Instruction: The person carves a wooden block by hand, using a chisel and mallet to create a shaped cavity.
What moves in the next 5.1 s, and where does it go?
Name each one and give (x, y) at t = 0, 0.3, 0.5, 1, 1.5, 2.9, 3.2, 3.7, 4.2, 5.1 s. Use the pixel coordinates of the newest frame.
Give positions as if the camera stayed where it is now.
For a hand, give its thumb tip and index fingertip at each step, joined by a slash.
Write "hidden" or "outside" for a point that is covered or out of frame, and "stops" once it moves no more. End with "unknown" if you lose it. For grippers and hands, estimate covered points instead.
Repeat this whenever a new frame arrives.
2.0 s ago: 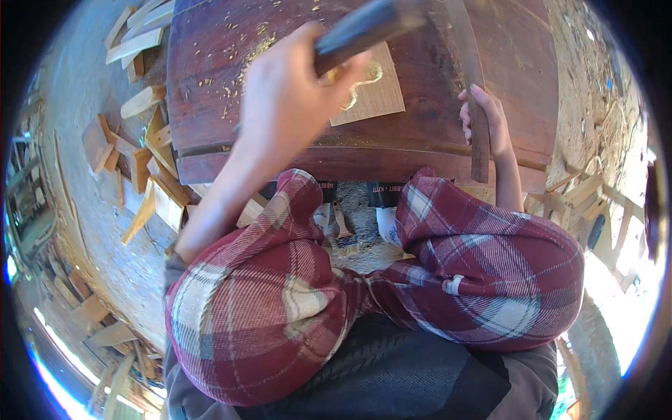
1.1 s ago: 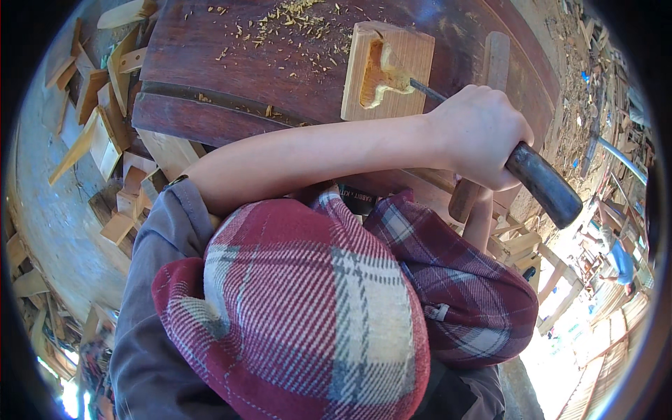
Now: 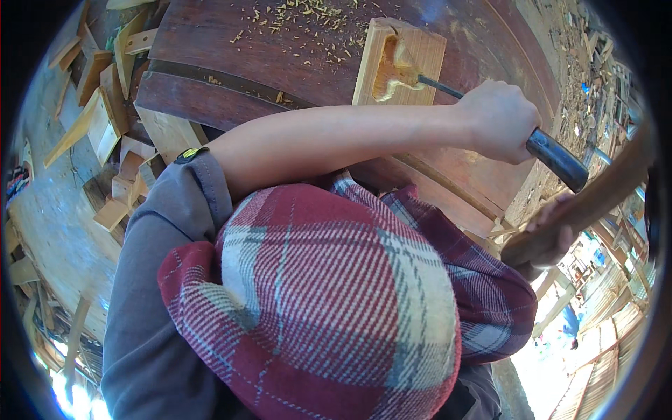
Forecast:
chisel with dark wooden handle: (514, 131) (516, 123) (516, 121) (520, 126) (524, 131) (569, 67) (549, 61) (512, 54) (470, 50) (510, 103)
long wooden stick mallet: (590, 202) (584, 188) (591, 241) (593, 213) (589, 213) (590, 205) (479, 179) (456, 191) (479, 169) (565, 175)
wooden block with carved cavity: (399, 67) (399, 67) (399, 67) (399, 67) (399, 67) (399, 67) (399, 67) (399, 67) (377, 40) (384, 47)
left hand: (523, 149)/(511, 139) (529, 142)/(515, 133) (529, 141)/(516, 133) (530, 144)/(520, 136) (536, 151)/(521, 142) (568, 92)/(553, 85) outside outside (493, 59)/(481, 56) (523, 131)/(510, 120)
right hand: (568, 240)/(571, 199) (561, 220)/(562, 191) (585, 254)/(583, 213) (576, 240)/(567, 207) (569, 243)/(562, 207) (572, 247)/(558, 212) (503, 233)/(481, 212) (484, 255)/(464, 239) (488, 207)/(473, 194) (549, 228)/(529, 188)

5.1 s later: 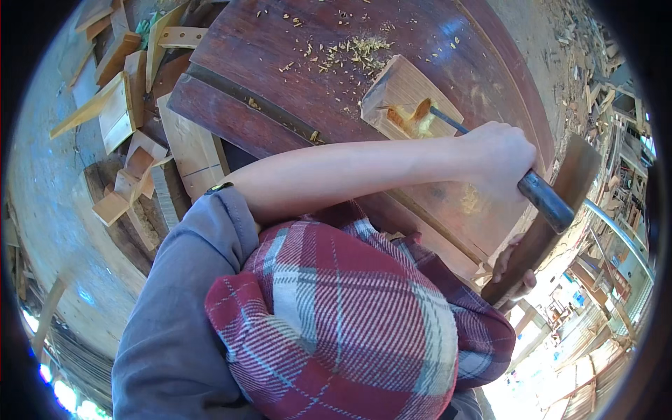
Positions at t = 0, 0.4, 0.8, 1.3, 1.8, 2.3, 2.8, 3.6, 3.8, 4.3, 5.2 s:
chisel with dark wooden handle: (509, 168) (515, 163) (508, 166) (503, 162) (496, 166) (512, 174) (510, 173) (500, 180) (505, 172) stops
long wooden stick mallet: (548, 228) (589, 279) (591, 273) (560, 233) (575, 259) (573, 266) (580, 267) (579, 265) (579, 264) (573, 278) (575, 277)
left hand: (517, 193)/(507, 183) (526, 187)/(514, 177) (513, 190)/(503, 183) (509, 187)/(498, 180) (504, 185)/(495, 179) (515, 194)/(503, 185) (516, 197)/(504, 189) (500, 204)/(493, 194) (507, 196)/(497, 187) stops
right hand: (530, 272)/(514, 238) (536, 282)/(523, 280) (551, 319)/(546, 285) (531, 273)/(532, 245) (541, 288)/(533, 257) (540, 302)/(540, 268) (548, 299)/(549, 265) (544, 294)/(540, 265) (543, 304)/(540, 264) (536, 306)/(541, 272) (539, 306)/(544, 274)

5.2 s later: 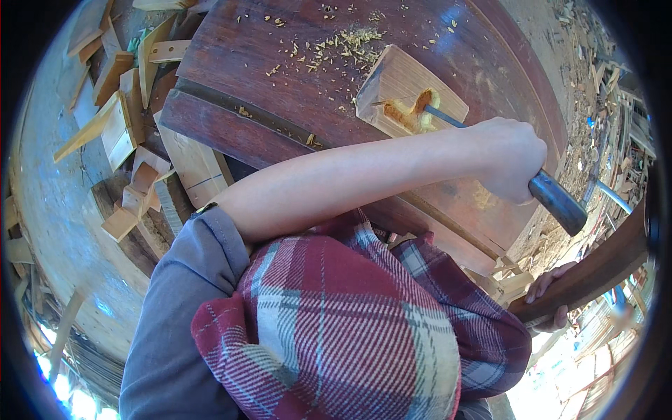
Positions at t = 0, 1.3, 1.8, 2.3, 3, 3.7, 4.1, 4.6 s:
chisel with dark wooden handle: (514, 166) (521, 167) (517, 156) (519, 165) (505, 150) (518, 152) (514, 153) (511, 150)
long wooden stick mallet: (593, 273) (592, 270) (592, 279) (585, 237) (591, 242) (595, 282) (595, 243) (575, 224)
left hand: (520, 190)/(508, 182) (520, 190)/(510, 182) (524, 182)/(510, 172) (528, 191)/(519, 180) (512, 175)/(505, 164) (527, 177)/(514, 168) (523, 175)/(512, 165) (519, 175)/(510, 164)
right hand: (556, 306)/(562, 271) (555, 304)/(553, 273) (556, 311)/(558, 277) (548, 284)/(553, 254) (541, 281)/(541, 255) (567, 310)/(571, 274) (560, 277)/(558, 247) (546, 260)/(541, 238)

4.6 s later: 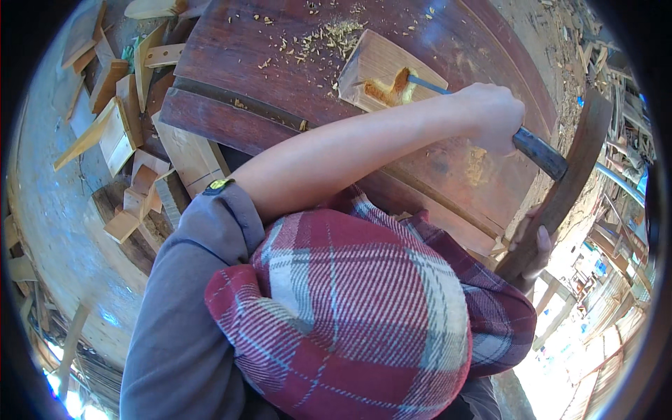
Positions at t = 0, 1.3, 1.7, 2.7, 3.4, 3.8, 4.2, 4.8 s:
chisel with dark wooden handle: (496, 124) (443, 46) (440, 32) (424, 7) (453, 42) (470, 60) (488, 67) (512, 98)
long wooden stick mallet: (567, 191) (573, 190) (568, 189) (547, 194) (544, 187) (548, 128) (586, 224) (558, 220)
left hand: (506, 147)/(496, 138) (499, 47)/(478, 48) (467, 49)/(441, 48) (450, 16)/outside (475, 63)/(478, 43) (493, 82)/(492, 55) (503, 89)/(503, 63) (537, 120)/(552, 90)
right hand: (542, 228)/(535, 209) (546, 240)/(538, 214) (538, 240)/(538, 209) (521, 242)/(532, 207) (517, 240)/(533, 208) (535, 229)/(569, 175) (553, 241)/(569, 187) (540, 225)/(551, 181)

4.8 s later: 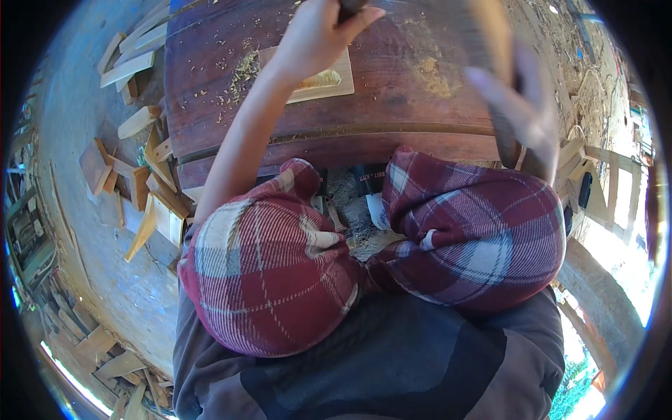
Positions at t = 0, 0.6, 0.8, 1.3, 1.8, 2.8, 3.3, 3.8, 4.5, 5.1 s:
chisel with dark wooden handle: (346, 13) (404, 22) (395, 16) (372, 22) (366, 27) (355, 10) (260, 45) (249, 42) (291, 39) (342, 16)
long wooden stick mallet: (499, 63) (557, 39) (550, 32) (542, 31) (555, 33) (517, 32) (513, 29) (505, 46) (353, 19) (492, 68)
left hand: (384, 4)/outside (432, 31)/(428, 11) (418, 22)/(418, 2) (391, 28)/(386, 4) (380, 29)/(373, 7) (366, 20)/outside (261, 23)/(241, 8) (260, 40)/(247, 23) (319, 30)/(311, 18) (363, 10)/outside
right hand: (466, 80)/(469, 35) (552, 100)/(536, 75) (547, 97)/(531, 73) (545, 102)/(527, 77) (520, 101)/(518, 77) (518, 106)/(507, 85) (514, 96)/(504, 77) (510, 99)/(504, 75) (421, 100)/(418, 22) (458, 66)/(474, 28)

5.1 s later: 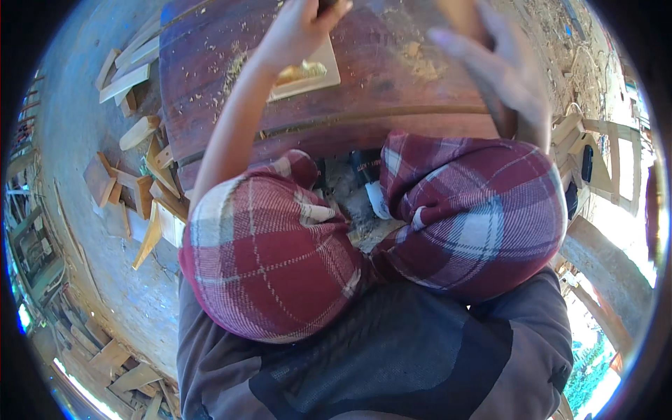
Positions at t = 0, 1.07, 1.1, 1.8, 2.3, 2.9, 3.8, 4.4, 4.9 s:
chisel with dark wooden handle: (326, 6) (273, 32) (273, 36) (252, 40) (248, 45) (260, 44) (292, 29) (313, 20) (341, 17)
long wooden stick mallet: (472, 37) (487, 54) (485, 55) (479, 53) outside outside outside outside (423, 19)
left hand: outside (287, 10)/outside (284, 13)/outside (271, 34)/(255, 23) (274, 46)/(257, 28) (287, 49)/(272, 32) (280, 32)/(255, 9) (336, 19)/(327, 2) (351, 28)/(346, 8)
right hand: (436, 35)/(452, 3) (472, 52)/(487, 35) (471, 53)/(487, 35) (464, 64)/(476, 33) (456, 70)/(461, 41) (446, 67)/(458, 47) (393, 73)/(419, 39) (426, 60)/(446, 38) (416, 52)/(419, 54)

